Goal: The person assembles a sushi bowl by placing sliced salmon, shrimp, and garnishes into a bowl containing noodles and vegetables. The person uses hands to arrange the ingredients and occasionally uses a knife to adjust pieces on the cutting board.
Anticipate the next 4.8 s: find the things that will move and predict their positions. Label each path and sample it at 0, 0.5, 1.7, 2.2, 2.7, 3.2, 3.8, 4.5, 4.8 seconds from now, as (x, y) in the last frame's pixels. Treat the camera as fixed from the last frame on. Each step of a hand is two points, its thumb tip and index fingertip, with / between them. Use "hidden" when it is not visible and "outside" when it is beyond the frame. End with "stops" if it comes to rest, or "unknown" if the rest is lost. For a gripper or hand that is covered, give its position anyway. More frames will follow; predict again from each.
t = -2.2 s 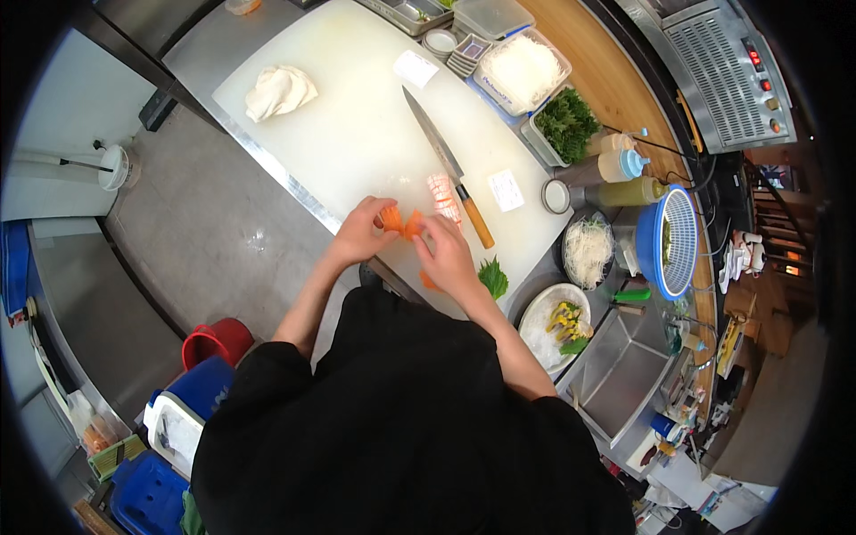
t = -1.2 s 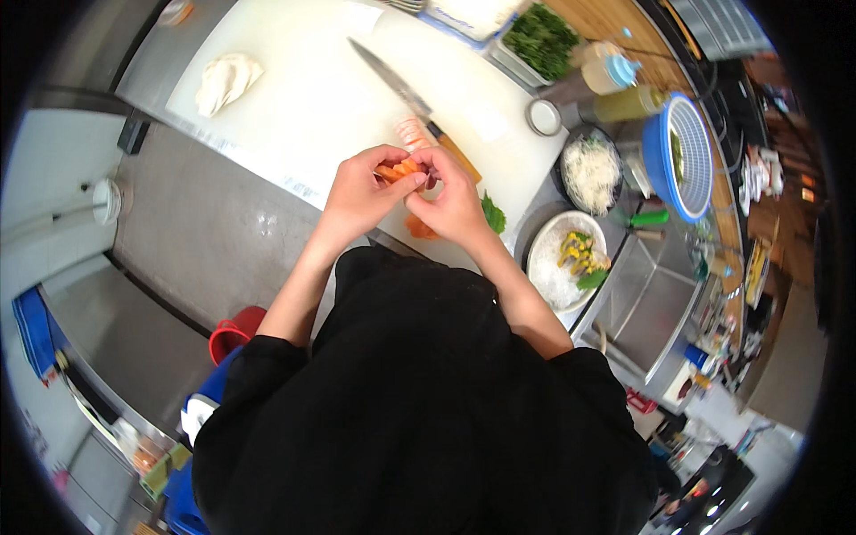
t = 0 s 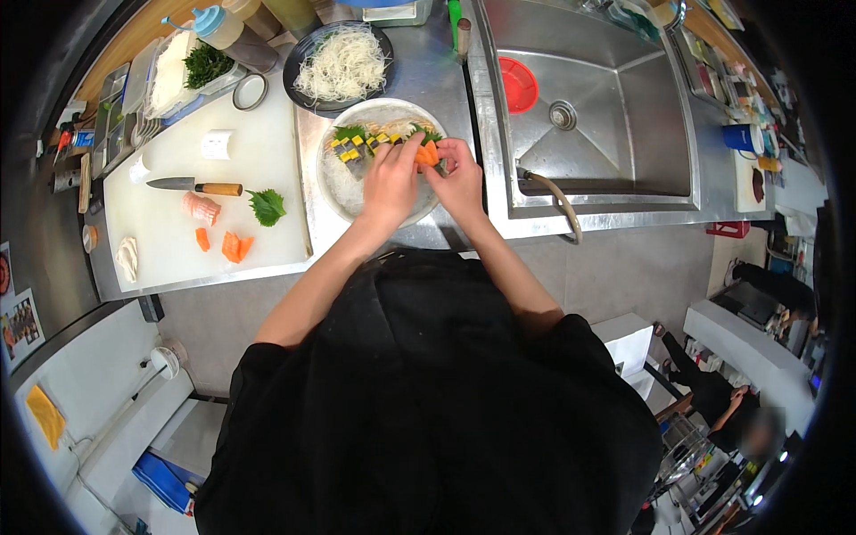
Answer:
small bunch of orange salmon slices: (202, 238) (202, 238) (199, 238) (281, 211) (424, 170) (423, 162) (416, 169) stops
left hand: (414, 165)/(421, 131) (409, 166)/(413, 137) (210, 237)/(210, 225) (307, 213)/(298, 186) (414, 175)/(429, 142) (415, 173)/(426, 137) (378, 187)/(367, 157) (232, 263)/(219, 254) (226, 242)/(214, 229)
right hand: (421, 167)/(439, 143) (429, 167)/(438, 155) (211, 236)/(213, 230) (303, 221)/(302, 196) (418, 181)/(434, 169) (429, 176)/(438, 169) (463, 181)/(468, 176) (392, 61)/(394, 51) (358, 53)/(363, 45)

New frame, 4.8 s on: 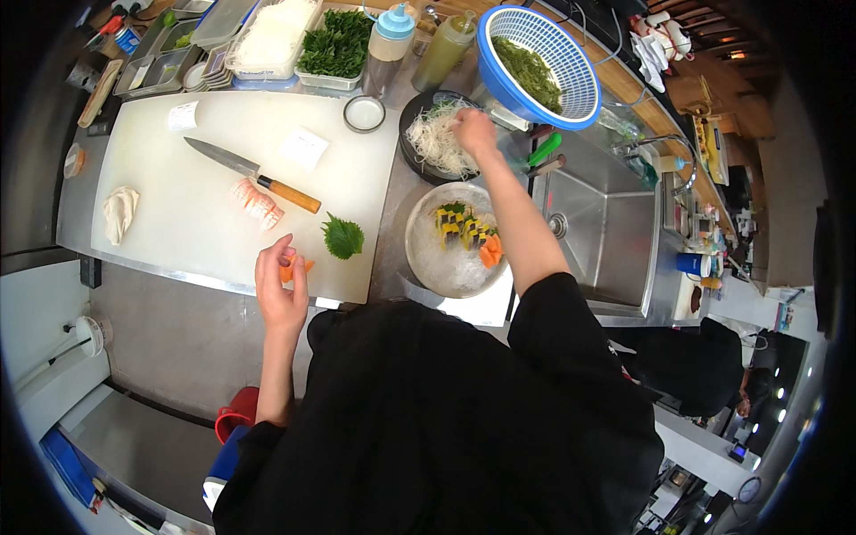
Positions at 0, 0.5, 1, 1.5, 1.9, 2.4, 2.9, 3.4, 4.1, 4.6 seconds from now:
pinch of shredded white radish: (455, 126) (465, 118) (514, 140) (485, 277) (475, 280) (479, 280) (477, 275) (477, 275) (477, 275) hidden
green shiso leaf: (342, 237) (342, 237) (342, 237) (342, 237) (342, 237) (342, 237) (342, 237) (342, 237) (374, 237) (479, 272)
left hand: (296, 258)/(288, 239) (312, 269)/(304, 246) (334, 269)/(332, 245) (463, 284)/(476, 260) (465, 272)/(473, 262) (463, 270)/(463, 267) (455, 267)/(460, 262) (342, 277)/(341, 271) (363, 243)/(338, 226) (468, 279)/(474, 277)
right hand: (452, 126)/(457, 121) (468, 111)/(473, 107) (527, 141)/(528, 137) (494, 279)/(497, 271) (478, 281)/(483, 271) (482, 288)/(487, 283) (485, 281)/(490, 275) (399, 269)/(400, 261) (390, 252)/(393, 251) (474, 283)/(479, 287)

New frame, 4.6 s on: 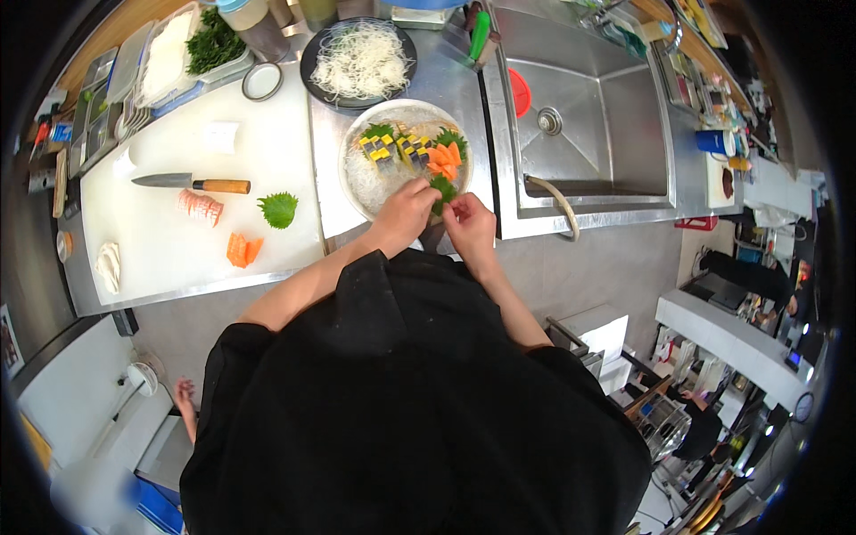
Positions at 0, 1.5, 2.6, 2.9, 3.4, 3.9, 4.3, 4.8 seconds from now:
bunch of orange salmon slices: (237, 249) (239, 253) (225, 235) (259, 197) (329, 194) (366, 200) (407, 226) (429, 216)
green shiso leaf: (441, 191) (434, 176) stops
left hand: (431, 203)/(436, 199) (243, 263)/(220, 240) (243, 236)/(221, 221) (270, 213)/(255, 190) (338, 194)/(318, 164) (379, 205)/(363, 164) (396, 239)/(399, 190) (419, 228)/(429, 186)
right hand: (444, 206)/(452, 208) (261, 230)/(263, 220) (250, 235)/(245, 222) (275, 209)/(277, 190) (339, 212)/(345, 185) (371, 215)/(378, 191) (405, 242)/(411, 222) (424, 230)/(432, 213)

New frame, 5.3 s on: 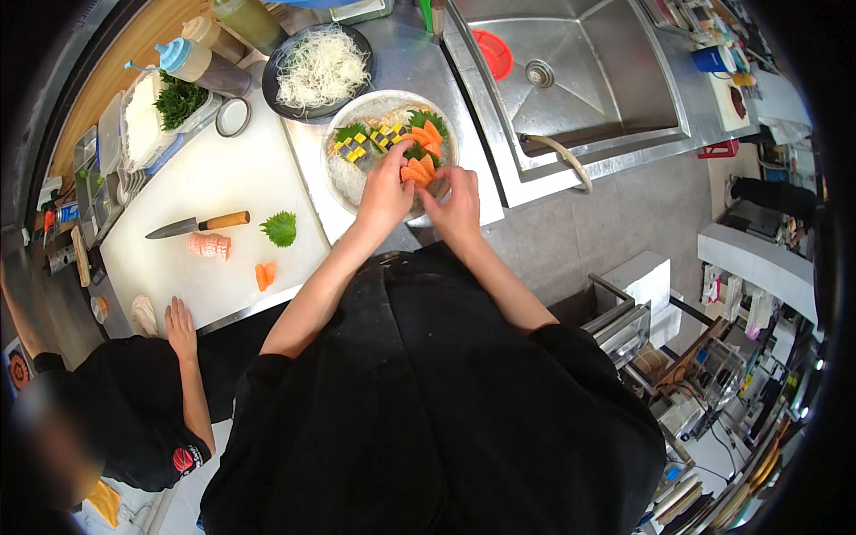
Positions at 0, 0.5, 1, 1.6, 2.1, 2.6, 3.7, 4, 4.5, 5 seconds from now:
small bunch of orange salmon slices: (265, 274) (265, 274) (265, 274) (265, 274) (272, 262) (271, 270) (424, 204) (425, 184) stops
left hand: (409, 180)/(410, 142) (410, 178)/(400, 137) (413, 181)/(396, 139) (274, 278)/(258, 266) (285, 263)/(275, 258) (285, 271)/(276, 257) (425, 211)/(414, 187) (424, 192)/(411, 171) (422, 195)/(406, 169) (400, 195)/(368, 166)
right hand: (424, 191)/(439, 174) (427, 183)/(434, 179) (435, 186)/(441, 181) (303, 262)/(305, 260) (288, 256)/(289, 238) (288, 258)/(287, 255) (430, 213)/(435, 200) (426, 200)/(438, 183) (433, 197)/(445, 186) (452, 197)/(459, 193)

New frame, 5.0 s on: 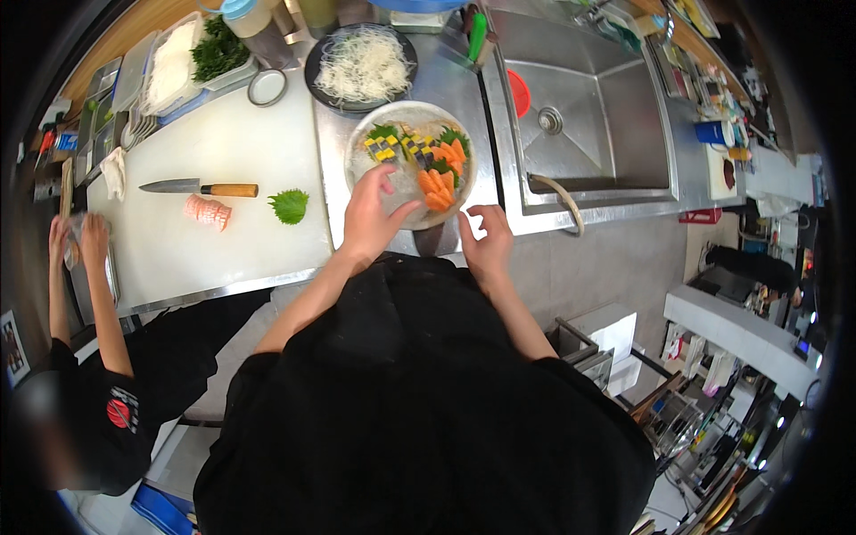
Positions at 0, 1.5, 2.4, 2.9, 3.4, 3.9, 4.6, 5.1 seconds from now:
pinch of shredded white radish: hidden hidden hidden (383, 48) (389, 41) (416, 42) (406, 38) (449, 45)
left hand: (415, 205)/(393, 170) (282, 299)/(235, 274) (262, 273)/(224, 261) (260, 268)/(231, 255) (130, 201)/(109, 219) (121, 200)/(114, 208) (330, 248)/(323, 232) (357, 220)/(345, 195)
right hand: (461, 217)/(469, 215) (182, 72)/(181, 58) (394, 57)/(396, 31) (385, 37)/(387, 34) (392, 28)/(395, 26) (414, 29)/(417, 28) (410, 21)/(412, 20) (469, 35)/(467, 29)

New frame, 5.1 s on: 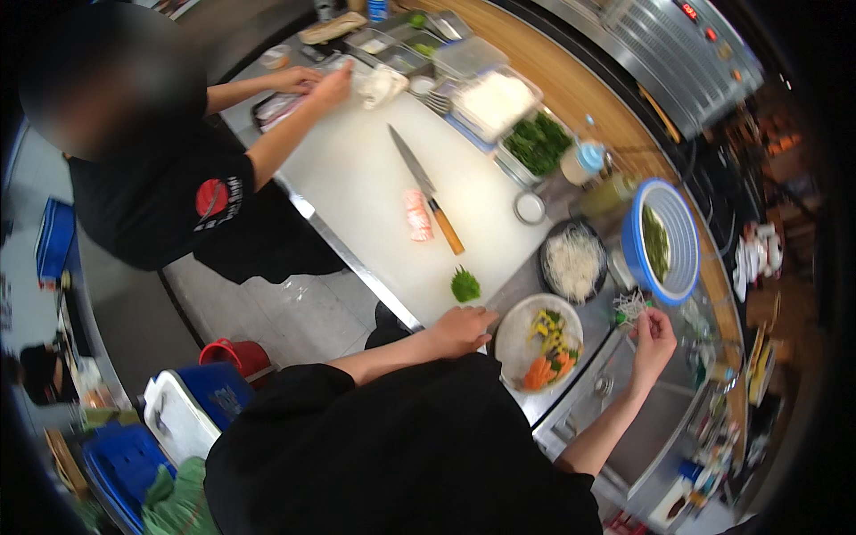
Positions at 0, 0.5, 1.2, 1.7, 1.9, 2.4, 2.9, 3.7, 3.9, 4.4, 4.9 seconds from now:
pinch of shredded white radish: (630, 308) (550, 362) (517, 355) (517, 352) (519, 356) hidden hidden hidden hidden hidden hidden
green shiso leaf: (464, 285) (464, 285) (464, 285) (464, 285) (464, 285) (462, 284) (475, 291) (492, 305) (492, 315) (498, 320) (499, 315)
green shiso leaf: hidden hidden hidden hidden hidden (462, 284) (473, 292) (484, 302) (457, 285) stops
left hand: (484, 338)/(493, 317) (459, 342)/(468, 315) (509, 346)/(521, 329) (510, 347)/(511, 340) (482, 342)/(483, 337) (450, 308)/(456, 276) (473, 308)/(471, 296) (475, 302)/(472, 299) (444, 291)/(436, 271) (415, 181)/(406, 175) (497, 314)/(496, 317)
right hand: (643, 313)/(645, 308) (556, 370)/(560, 367) (521, 363)/(528, 358) (526, 354)/(526, 354) (529, 372)/(532, 367) (467, 303)/(465, 296) (475, 299)/(478, 300) (501, 311)/(503, 314) (504, 317)/(504, 320) (504, 326)/(506, 329) (496, 331)/(502, 317)

